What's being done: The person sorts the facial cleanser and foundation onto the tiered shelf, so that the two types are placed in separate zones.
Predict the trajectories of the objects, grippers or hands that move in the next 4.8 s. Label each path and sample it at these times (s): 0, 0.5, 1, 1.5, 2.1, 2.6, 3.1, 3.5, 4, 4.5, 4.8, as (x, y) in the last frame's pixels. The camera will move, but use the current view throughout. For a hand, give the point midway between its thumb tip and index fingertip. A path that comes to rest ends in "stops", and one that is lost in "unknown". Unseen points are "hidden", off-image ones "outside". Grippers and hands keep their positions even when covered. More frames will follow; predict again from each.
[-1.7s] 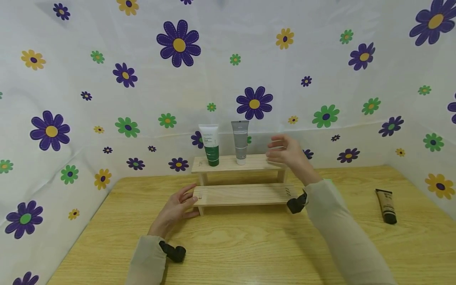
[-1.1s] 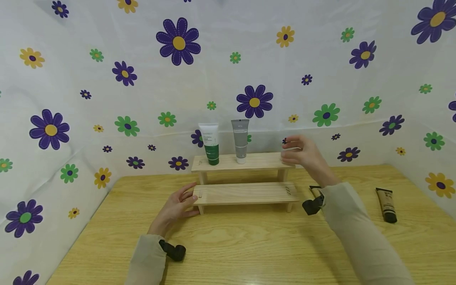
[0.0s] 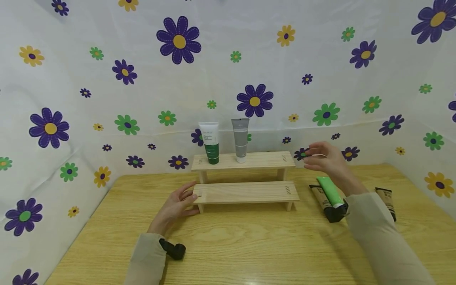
light green cleanser tube: (331, 194) (331, 194) (331, 194) (331, 194) (331, 194) (331, 194) (331, 194) (330, 196) (329, 194) (332, 184) (331, 180)
right hand: (305, 152) (315, 157) (323, 164) (334, 170) (338, 175) (336, 179) (334, 184) (332, 187) (331, 186) (333, 177) (333, 174)

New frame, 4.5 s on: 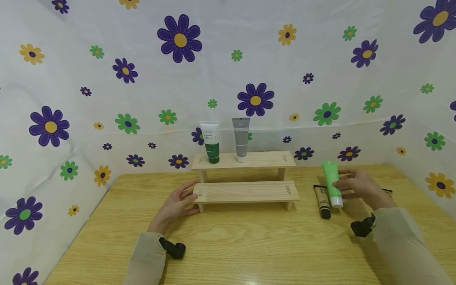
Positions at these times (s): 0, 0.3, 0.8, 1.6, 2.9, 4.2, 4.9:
light green cleanser tube: (333, 184) (332, 179) (330, 173) (324, 162) (306, 146) (291, 141) (279, 139)
right hand: (334, 177) (333, 173) (331, 167) (325, 157) (306, 143) (292, 139) (282, 138)

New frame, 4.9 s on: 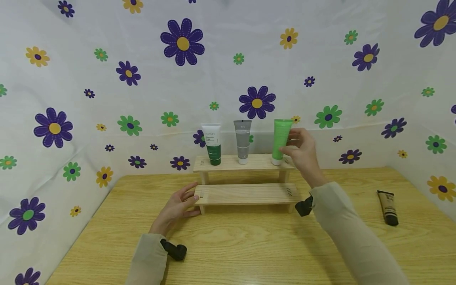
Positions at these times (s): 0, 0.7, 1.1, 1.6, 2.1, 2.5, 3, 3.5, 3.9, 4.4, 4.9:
right hand: (283, 140) (284, 143) (297, 147) (308, 156) (317, 164) (322, 171) (325, 180) (326, 184) (327, 188) (324, 193) (322, 193)

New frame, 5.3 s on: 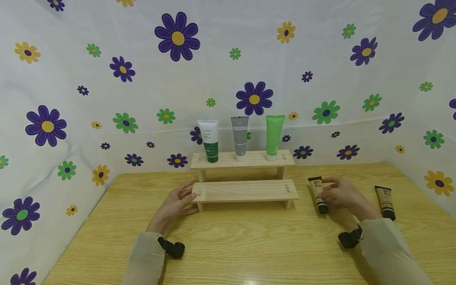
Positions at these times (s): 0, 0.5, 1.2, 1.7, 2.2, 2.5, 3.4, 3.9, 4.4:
beige foundation tube with black cap: (318, 195) (316, 190) (306, 182) (301, 179) (292, 177) (285, 176) (265, 175) (252, 175) (240, 177)
right hand: (320, 186) (317, 181) (307, 174) (301, 173) (293, 172) (286, 172) (267, 172) (256, 172) (243, 174)

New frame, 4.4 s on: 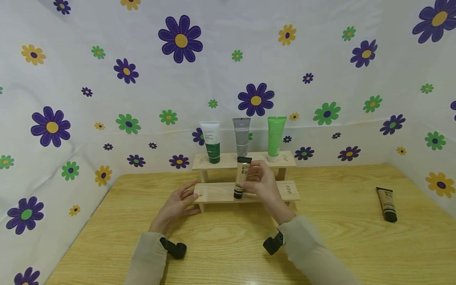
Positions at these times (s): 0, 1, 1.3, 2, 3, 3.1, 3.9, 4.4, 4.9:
beige foundation tube with black cap: (242, 177) (215, 180) (209, 181) stops
right hand: (245, 174) (218, 177) (212, 178) (209, 176) (239, 172) (244, 172) (278, 170) (298, 168) (316, 167)

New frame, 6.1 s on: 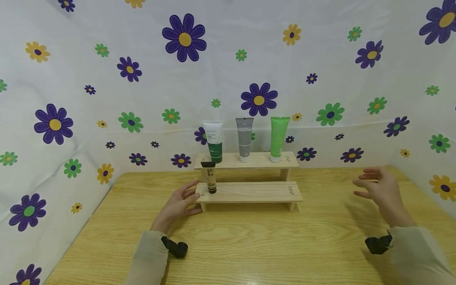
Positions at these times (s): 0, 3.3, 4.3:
beige foundation tube with black cap: hidden (368, 195) (348, 183)
right hand: (352, 175) (369, 184) (350, 174)

